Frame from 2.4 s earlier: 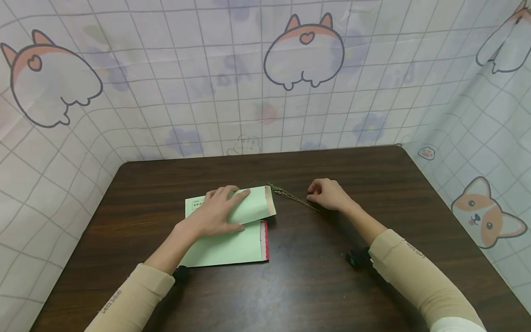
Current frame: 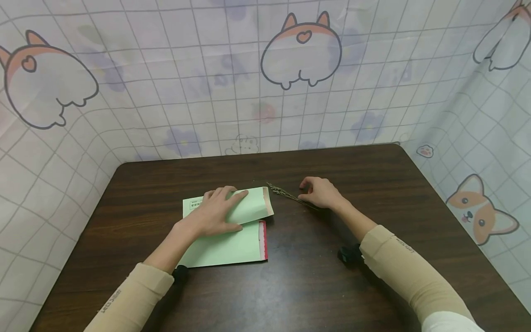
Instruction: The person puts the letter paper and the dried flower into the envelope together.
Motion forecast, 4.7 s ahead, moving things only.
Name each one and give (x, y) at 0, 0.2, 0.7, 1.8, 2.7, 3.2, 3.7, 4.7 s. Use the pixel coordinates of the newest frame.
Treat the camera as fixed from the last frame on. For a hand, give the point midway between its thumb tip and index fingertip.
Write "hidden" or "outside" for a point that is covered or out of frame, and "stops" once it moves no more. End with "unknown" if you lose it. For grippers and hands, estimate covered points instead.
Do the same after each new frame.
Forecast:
dried flower sprig: (290, 196) (290, 196) (290, 197) (289, 194) (286, 191) (280, 199) (273, 200) hidden
right hand: (298, 192) (297, 192) (297, 193) (297, 197) (298, 191) (292, 196) (287, 197) (270, 202)

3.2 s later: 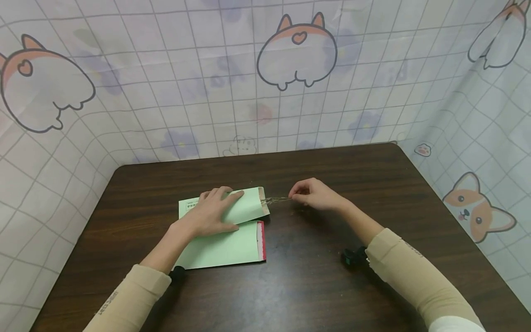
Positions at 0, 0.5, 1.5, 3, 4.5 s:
right hand: (290, 196) (284, 197) (268, 202) stops

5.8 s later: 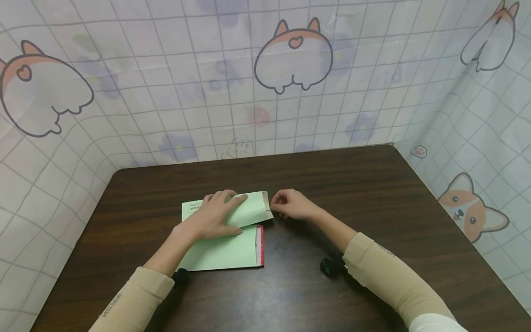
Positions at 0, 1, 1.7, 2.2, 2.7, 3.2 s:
left hand: (245, 211) (247, 212) (248, 212) (244, 211) (236, 208) (235, 206)

